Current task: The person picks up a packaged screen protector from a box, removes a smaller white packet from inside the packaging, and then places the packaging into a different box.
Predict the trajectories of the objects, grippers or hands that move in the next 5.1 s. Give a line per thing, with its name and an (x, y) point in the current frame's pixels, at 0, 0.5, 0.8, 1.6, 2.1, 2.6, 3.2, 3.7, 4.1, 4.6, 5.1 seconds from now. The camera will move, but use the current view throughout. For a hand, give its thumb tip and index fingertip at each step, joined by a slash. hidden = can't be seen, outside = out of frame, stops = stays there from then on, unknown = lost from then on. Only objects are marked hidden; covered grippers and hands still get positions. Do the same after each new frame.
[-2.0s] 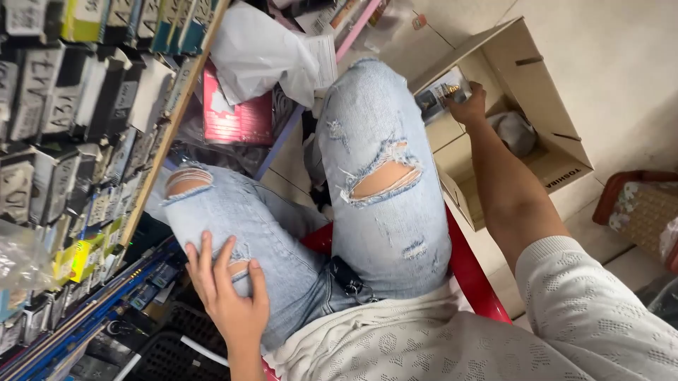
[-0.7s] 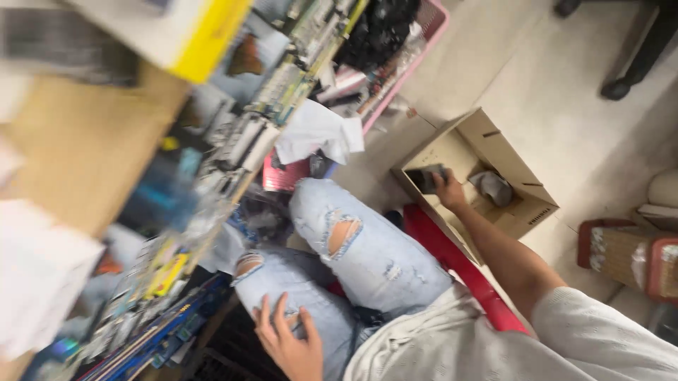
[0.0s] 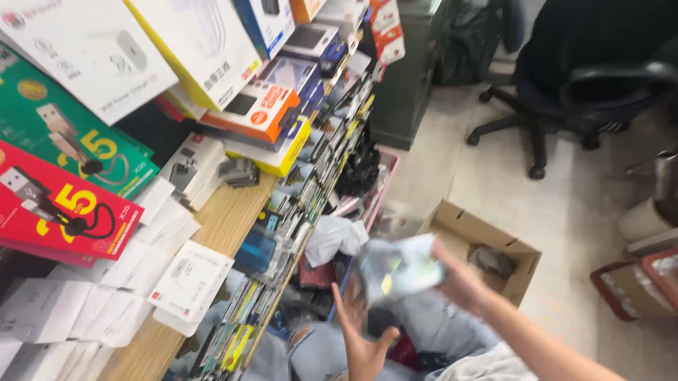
light blue and black screen protector box: (400, 269) (380, 296) (394, 288) (352, 316) (328, 362) (331, 351) (335, 345) (337, 342) (345, 336) (352, 325) (361, 306)
left hand: (394, 330)/(332, 286) (399, 298)/(345, 277) (427, 280)/(386, 259) (353, 325)/(302, 317) (341, 369)/(285, 375) (342, 362)/(280, 361) (347, 365)/(289, 355) (355, 365)/(294, 356) (381, 358)/(324, 352) (386, 349)/(331, 339) (386, 332)/(331, 312)
right hand: (435, 247)/(418, 251) (394, 272)/(391, 273) (394, 267)/(389, 274) (369, 277)/(364, 294) (335, 315)/(340, 334) (347, 302)/(347, 319) (348, 293)/(350, 311) (349, 289)/(355, 312) (350, 281)/(352, 303) (356, 276)/(360, 299) (370, 260)/(373, 281)

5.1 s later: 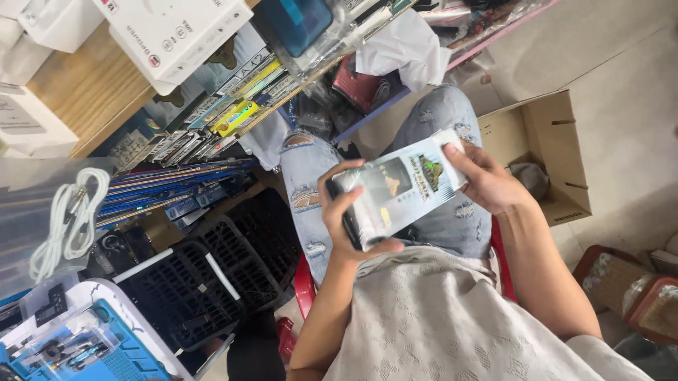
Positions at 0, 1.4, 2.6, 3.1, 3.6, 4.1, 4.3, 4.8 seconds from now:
light blue and black screen protector box: (396, 190) (436, 199) (494, 251) (507, 203) (535, 168) (532, 120) stops
stack of white paper sleeves: hidden (506, 176) (466, 204) (448, 178) (440, 183) (436, 180) (435, 179) (429, 180)
left hand: (408, 249)/(362, 188) (413, 229)/(404, 175) (463, 255)/(458, 233) (464, 217)/(457, 197) (451, 192)/(452, 188) (448, 190)/(450, 187) (448, 188)/(450, 185) (437, 191)/(437, 174)
right hand: (443, 141)/(424, 162) (530, 168)/(535, 159) (460, 203)/(460, 185) (484, 226)/(484, 222) (519, 180)/(533, 177) (522, 137)/(535, 142) (529, 144)/(532, 154) (461, 28)/(462, 19)

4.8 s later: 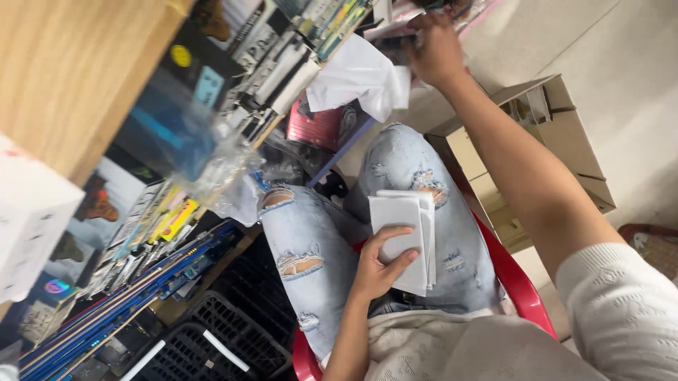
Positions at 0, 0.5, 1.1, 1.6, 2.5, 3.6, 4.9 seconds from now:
stack of white paper sleeves: (404, 240) (394, 244) (399, 259) (401, 281) (408, 281) (398, 262) (385, 270)
small black device: hidden (405, 46) outside outside outside (421, 40) hidden
left hand: (414, 252)/(411, 231) (403, 254)/(402, 233) (408, 266)/(407, 242) (412, 289)/(410, 264) (419, 289)/(417, 266) (413, 273)/(407, 246) (376, 270)/(386, 227)
right hand: (408, 39)/(408, 28) (413, 58)/(417, 36) outside/(503, 379) outside outside (422, 55)/(430, 42) (355, 207)/(366, 232)

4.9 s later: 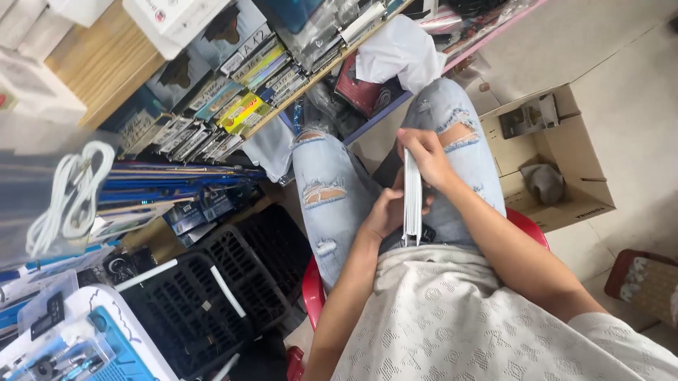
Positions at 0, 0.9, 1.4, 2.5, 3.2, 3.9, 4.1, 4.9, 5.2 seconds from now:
stack of white paper sleeves: (412, 196) (390, 205) (381, 217) (396, 220) (402, 221) (405, 220) (407, 216) (408, 226) (405, 224)
left hand: (405, 192)/(417, 163) (402, 207)/(386, 188) (379, 209)/(347, 185) (411, 225)/(401, 208) (418, 231)/(406, 216) (421, 231)/(411, 221) (422, 232)/(413, 224) (413, 223)/(410, 221) (409, 219)/(408, 218)
right hand: (398, 128)/(402, 158) (408, 178)/(407, 172) (419, 164)/(419, 160) (426, 165)/(426, 166) (426, 162)/(424, 167) (430, 162)/(428, 169) (436, 147)/(432, 153) (439, 154)/(434, 163) (431, 171)/(430, 174)

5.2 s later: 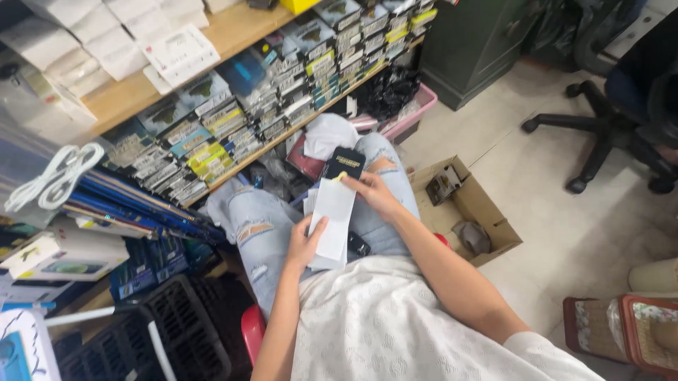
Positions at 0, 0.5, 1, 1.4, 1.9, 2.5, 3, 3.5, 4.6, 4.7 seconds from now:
stack of white paper sleeves: (328, 225) (324, 222) (323, 228) (317, 228) (317, 225) (321, 227) (313, 225) (322, 230) stops
black screen protector with gold print: (343, 169) (355, 167) (336, 187) (327, 186) (324, 182) (331, 185) (317, 180) (333, 187) stops
left hand: (329, 218)/(331, 223) (321, 211)/(324, 210) (318, 216)/(325, 213) (315, 213)/(321, 211) (310, 213)/(314, 207) (313, 214)/(319, 210) (306, 212)/(311, 207) (321, 214)/(324, 209) (321, 214)/(327, 212) (321, 215)/(327, 214)
right hand: (341, 178)/(343, 184) (356, 162)/(354, 167) (337, 183)/(362, 144) (326, 210)/(316, 182) (321, 225)/(306, 213) (333, 194)/(332, 160) (325, 227)/(312, 220) (344, 175)/(346, 149) (332, 190)/(322, 174) (341, 177)/(336, 155)

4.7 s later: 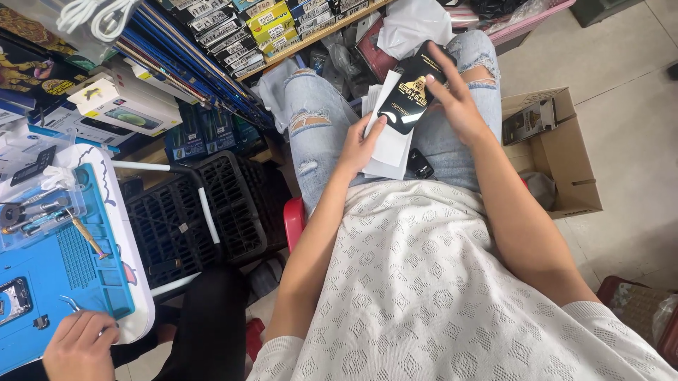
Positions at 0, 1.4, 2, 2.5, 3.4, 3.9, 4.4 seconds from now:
black screen protector with gold print: (414, 87) (406, 80) (399, 73) (407, 76) (402, 98) (424, 61) (422, 65)
left hand: (390, 117)/(396, 118) (386, 114)/(392, 113) (378, 110)/(385, 109) (385, 114)/(387, 114) (375, 112)/(389, 114) (384, 118)/(389, 122) (381, 115)/(390, 119)
right hand: (428, 75)/(431, 42) (440, 64)/(434, 44) (398, 113)/(385, 109) (434, 69)/(435, 58) (412, 94)/(418, 105) (426, 79)/(428, 58) (425, 82)/(420, 78)

